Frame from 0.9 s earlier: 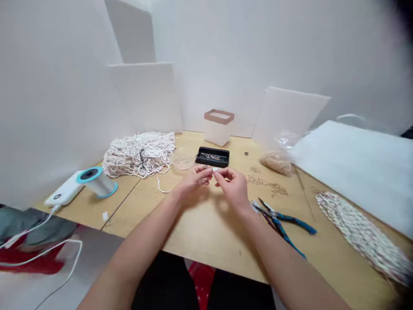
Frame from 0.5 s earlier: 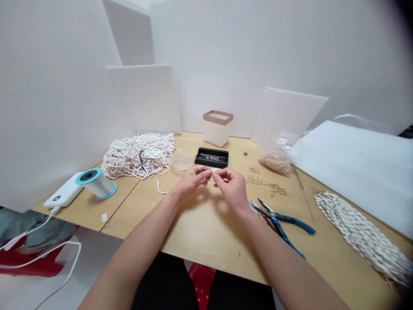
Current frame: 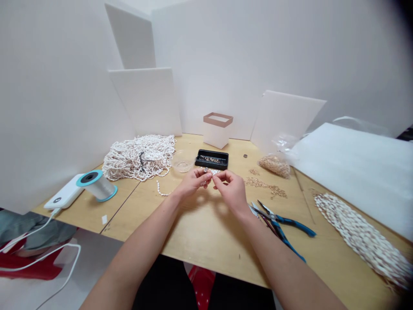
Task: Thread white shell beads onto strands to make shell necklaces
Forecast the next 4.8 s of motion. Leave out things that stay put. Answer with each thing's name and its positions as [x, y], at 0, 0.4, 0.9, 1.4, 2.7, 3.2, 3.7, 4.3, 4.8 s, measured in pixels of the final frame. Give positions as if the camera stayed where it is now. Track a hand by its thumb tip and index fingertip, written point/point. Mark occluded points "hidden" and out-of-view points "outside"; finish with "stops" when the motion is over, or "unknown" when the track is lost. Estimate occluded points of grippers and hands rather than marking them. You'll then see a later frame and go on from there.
left hand: [212, 176]/[211, 178] [212, 177]/[212, 178] [211, 174]/[210, 177] [211, 173]/[208, 176] [212, 178]/[210, 178] [212, 179]/[212, 180] [204, 171]/[203, 171] [207, 171]/[210, 170] [213, 168]/[212, 170]
right hand: [214, 177]/[214, 181] [213, 176]/[213, 181] [212, 176]/[211, 179] [211, 177]/[211, 177] [215, 175]/[215, 177] [211, 177]/[210, 178] [222, 173]/[223, 174] [218, 179]/[219, 180] [218, 177]/[219, 179]

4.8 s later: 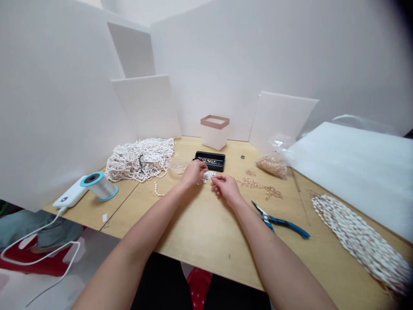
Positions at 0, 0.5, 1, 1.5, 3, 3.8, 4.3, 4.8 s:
left hand: [208, 170]/[207, 171] [202, 174]/[202, 174] [202, 175]/[203, 175] stops
right hand: [211, 178]/[213, 180] [205, 177]/[206, 178] [202, 179]/[204, 182] [202, 179]/[204, 182] [200, 180]/[203, 182] [202, 178]/[204, 180] stops

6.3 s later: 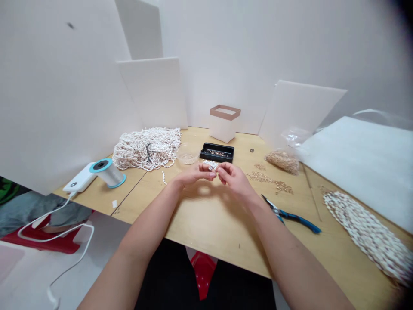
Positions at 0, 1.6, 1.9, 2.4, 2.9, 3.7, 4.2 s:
short strand of white shell beads on clear thread: [164, 179] [177, 190] [174, 190] [177, 189] [178, 190] [166, 183] [166, 181]
left hand: [215, 177]/[215, 178] [183, 181]/[183, 181] [189, 158]/[190, 158] [193, 160]/[193, 159] unknown
right hand: [217, 168]/[217, 171] [243, 160]/[246, 153] [238, 159]/[239, 158] [234, 159]/[234, 161] [231, 161]/[231, 162] [219, 164]/[219, 166] [217, 166]/[217, 167]

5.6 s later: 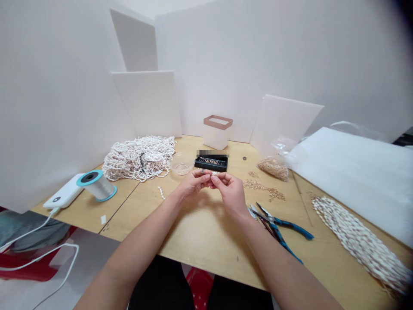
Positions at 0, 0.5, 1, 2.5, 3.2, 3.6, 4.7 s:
left hand: [209, 177]/[211, 175] [209, 178]/[211, 175] [210, 178]/[212, 174] [210, 183]/[209, 184] [212, 177]/[211, 176] stops
right hand: [212, 176]/[212, 178] [211, 177]/[210, 177] [212, 177]/[210, 178] [221, 173]/[221, 175] [215, 176]/[215, 178] [214, 176]/[213, 178] [210, 178]/[209, 180]

